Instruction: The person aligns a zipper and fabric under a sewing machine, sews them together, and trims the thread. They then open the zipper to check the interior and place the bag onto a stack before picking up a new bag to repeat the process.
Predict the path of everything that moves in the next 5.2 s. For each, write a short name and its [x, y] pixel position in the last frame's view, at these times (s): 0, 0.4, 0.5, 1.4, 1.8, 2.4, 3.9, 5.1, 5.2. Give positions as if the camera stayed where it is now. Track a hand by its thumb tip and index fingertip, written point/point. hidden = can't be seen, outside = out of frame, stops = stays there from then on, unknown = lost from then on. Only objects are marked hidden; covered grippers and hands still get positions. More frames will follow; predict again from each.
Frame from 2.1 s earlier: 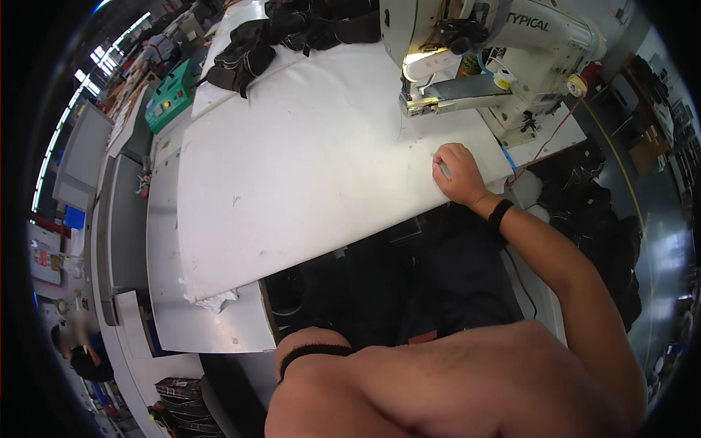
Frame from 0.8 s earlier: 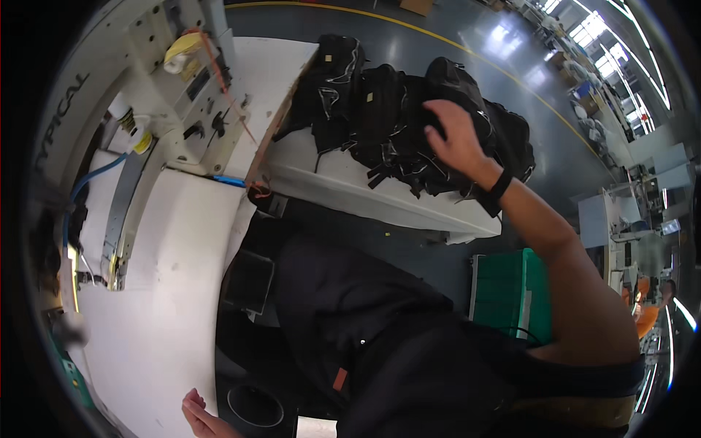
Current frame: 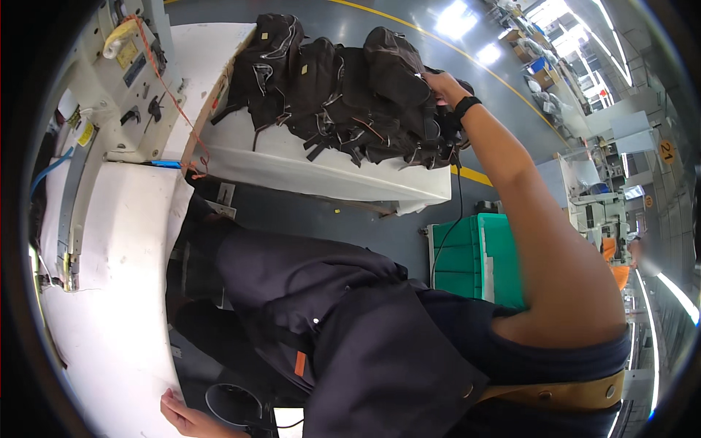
dark olive zippered bag: [395, 67] [402, 75] [408, 70] [336, 68] [240, 359] [264, 399] [276, 388] [250, 345] [256, 370]
left hand: [164, 398]/[164, 391] [166, 395]/[167, 387] [166, 394]/[170, 387] [169, 397]/[171, 388] [231, 422]/[219, 413] outside/[239, 431] outside/[224, 416] [221, 437]/[221, 407] [221, 434]/[220, 404]
right hand: [418, 73]/[427, 88] [434, 87]/[425, 88] [434, 81]/[427, 87] outside [228, 305]/[215, 300] [316, 344]/[290, 362] [309, 377]/[291, 377] [274, 395]/[260, 387] [266, 389]/[255, 383]

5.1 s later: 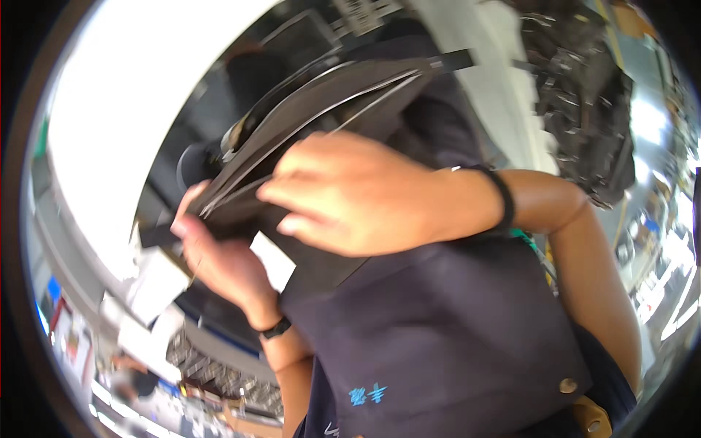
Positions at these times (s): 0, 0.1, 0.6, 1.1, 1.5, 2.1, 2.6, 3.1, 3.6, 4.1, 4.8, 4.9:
dark olive zippered bag: [334, 142] [306, 176] [299, 189] [308, 186] [316, 187] [313, 191] [316, 191] [319, 193] stops
left hand: [170, 225]/[204, 182] [174, 221]/[208, 177] [174, 204]/[212, 159] [196, 202]/[212, 172] [198, 198]/[214, 165] [233, 196]/[236, 160] [261, 207]/[245, 164] [231, 205]/[241, 167] [232, 205]/[238, 165] [268, 214]/[241, 199] [268, 204]/[245, 207] [266, 203]/[243, 204]
right hand: [298, 225]/[290, 201] [299, 211]/[291, 191] [291, 177]/[277, 148] [253, 172]/[249, 185] [242, 187]/[250, 204] [254, 183]/[260, 183] [262, 183]/[269, 190] [259, 184]/[270, 201] [261, 179]/[265, 194] [263, 183]/[268, 197] [263, 176]/[264, 189] [267, 179]/[266, 191]

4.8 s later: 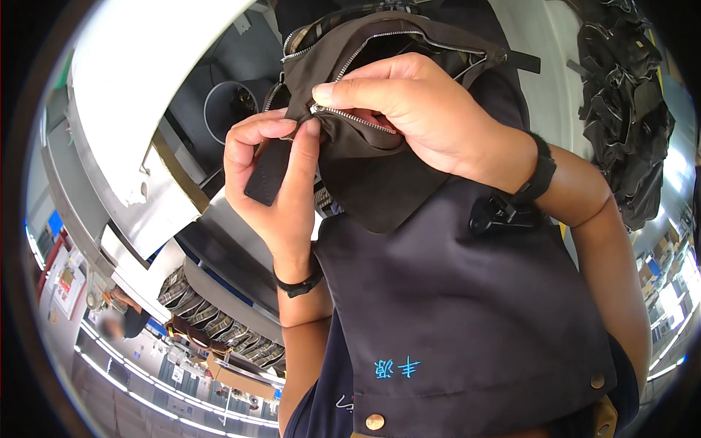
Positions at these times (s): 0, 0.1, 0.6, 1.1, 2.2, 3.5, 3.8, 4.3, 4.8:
dark olive zippered bag: [378, 126] [381, 127] [397, 170] [329, 210] hidden hidden hidden hidden hidden
left hand: [314, 130]/[288, 128] [314, 127]/[289, 123] [304, 148]/[291, 127] [127, 198]/[113, 179] unknown
right hand: [324, 91]/[319, 109] [327, 95]/[320, 110] [350, 133]/[344, 149] [129, 212]/[160, 216] unknown

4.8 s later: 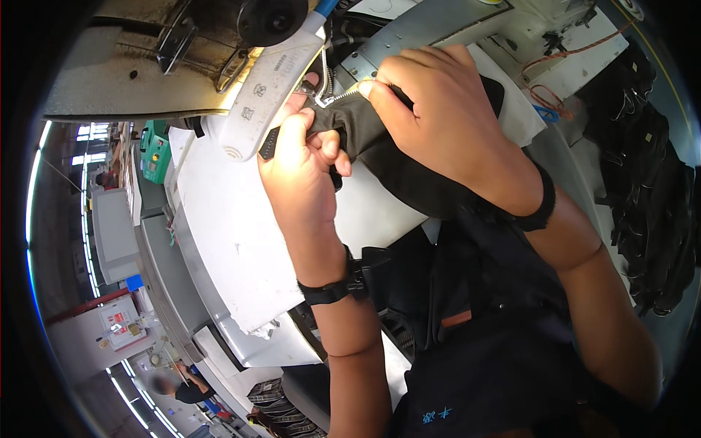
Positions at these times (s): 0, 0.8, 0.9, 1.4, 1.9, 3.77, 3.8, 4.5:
dark olive zippered bag: [394, 142] [404, 126] stops
left hand: [300, 112]/[306, 93] [309, 118]/[308, 99] [311, 120]/[308, 100] [320, 118]/[306, 106] [327, 112]/[306, 99] [336, 121]/[317, 108] [334, 122]/[315, 110] [326, 109]/[308, 105]
right hand: [379, 88]/[399, 102] [354, 84]/[353, 74] [345, 90]/[339, 82] [346, 89]/[351, 84] [345, 90]/[351, 82] [344, 96]/[348, 87] [344, 97]/[347, 87] [335, 95]/[345, 85]

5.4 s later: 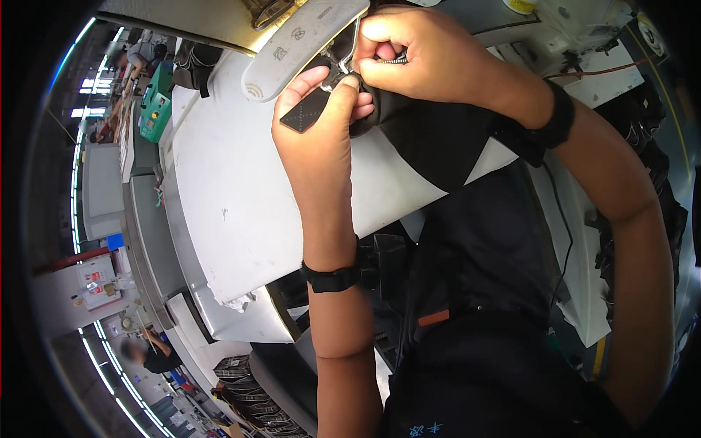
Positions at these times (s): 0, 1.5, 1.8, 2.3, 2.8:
left hand: [350, 77]/[324, 72] [340, 83]/[326, 75] [337, 85]/[324, 78] [341, 83]/[326, 76] [344, 77]/[329, 73]

